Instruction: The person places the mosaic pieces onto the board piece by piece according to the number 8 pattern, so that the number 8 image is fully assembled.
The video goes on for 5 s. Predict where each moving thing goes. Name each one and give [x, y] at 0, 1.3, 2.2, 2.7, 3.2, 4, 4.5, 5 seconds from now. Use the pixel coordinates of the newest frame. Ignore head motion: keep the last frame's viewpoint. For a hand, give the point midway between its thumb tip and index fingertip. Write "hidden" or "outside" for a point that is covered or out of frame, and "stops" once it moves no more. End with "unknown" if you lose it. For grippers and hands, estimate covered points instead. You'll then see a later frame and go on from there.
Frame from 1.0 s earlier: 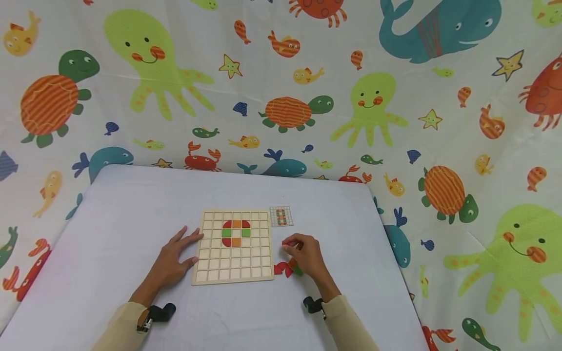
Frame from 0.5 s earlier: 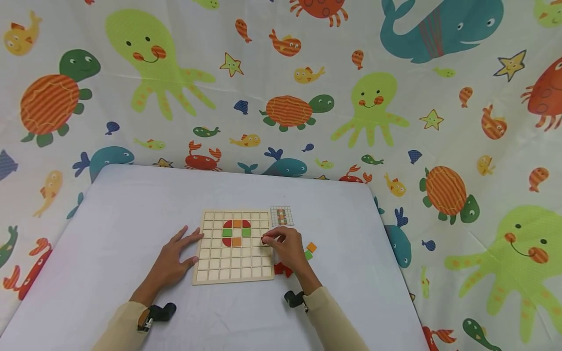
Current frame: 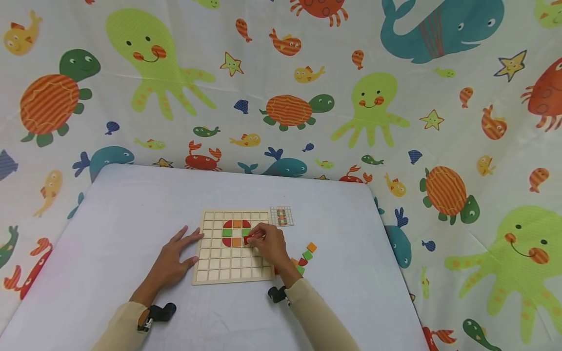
right hand: [243, 238] [244, 235] [297, 237] [302, 258] [299, 260] [298, 253] [290, 265] [291, 264]

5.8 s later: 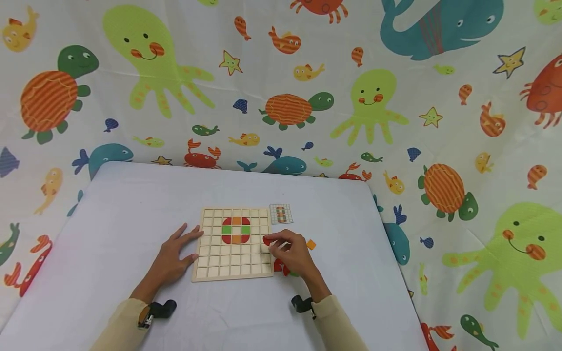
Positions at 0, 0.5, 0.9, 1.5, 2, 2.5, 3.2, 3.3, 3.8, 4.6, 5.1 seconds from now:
red quarter-circle tile: [267, 240] [249, 241] [236, 248] [233, 252] [229, 252] stops
right hand: [262, 245] [241, 242] [231, 247] [226, 250] [224, 249] [220, 249] [253, 242] [264, 241] [306, 241] [304, 246] [298, 240]

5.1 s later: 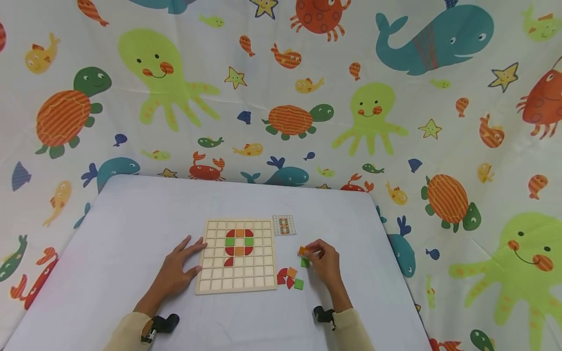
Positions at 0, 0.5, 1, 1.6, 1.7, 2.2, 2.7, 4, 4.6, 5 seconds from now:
orange square tile: [303, 252] [283, 248] [264, 252] [246, 255] [244, 257] [240, 260] stops
red quarter-circle tile: [284, 272] [284, 272] [284, 272] [284, 272] [284, 272] [284, 272] [284, 272] [284, 272] [283, 269] [270, 261]
right hand: [301, 251] [280, 248] [261, 252] [243, 256] [241, 257] [236, 259] [234, 261] [278, 271] [277, 270] [265, 263]

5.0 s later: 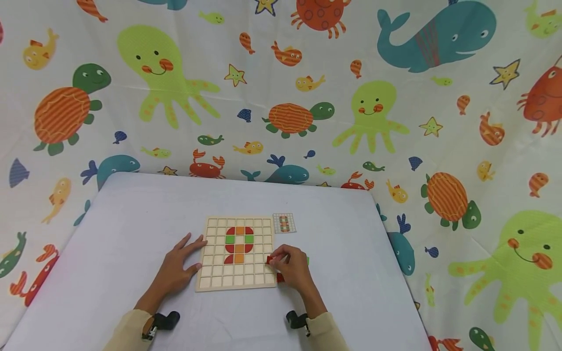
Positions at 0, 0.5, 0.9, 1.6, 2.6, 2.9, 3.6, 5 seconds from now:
red quarter-circle tile: [270, 259] [252, 257] stops
right hand: [265, 261] [248, 258] [244, 258] [242, 261] [277, 262] [276, 276] [280, 274] [296, 266]

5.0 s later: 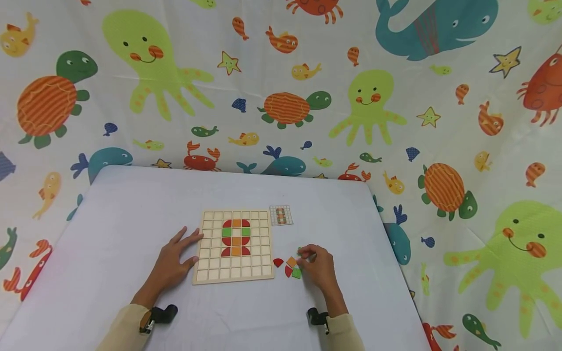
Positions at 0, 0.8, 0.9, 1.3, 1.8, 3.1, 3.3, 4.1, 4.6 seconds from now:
green square tile: hidden [300, 252] [298, 252] [279, 250] [247, 258] [224, 262] stops
right hand: [293, 258] [297, 254] [296, 253] [278, 251] [243, 258] [220, 260] [228, 257] [289, 265] [291, 274]

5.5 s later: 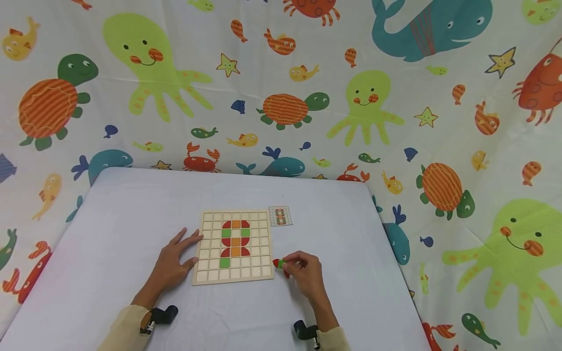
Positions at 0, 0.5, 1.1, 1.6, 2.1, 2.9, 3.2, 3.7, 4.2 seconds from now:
red quarter-circle tile: [276, 262] [276, 262] [276, 262] [276, 262] [276, 262] [278, 260] [277, 254] [265, 255] [244, 264]
green square tile: [281, 264] [259, 258] [246, 261] [245, 262] [246, 261] [246, 261] [246, 261] [246, 261] hidden
right hand: [278, 264] [255, 257] [241, 259] [241, 259] [269, 251] [273, 262] [273, 257] [260, 257] [238, 263]

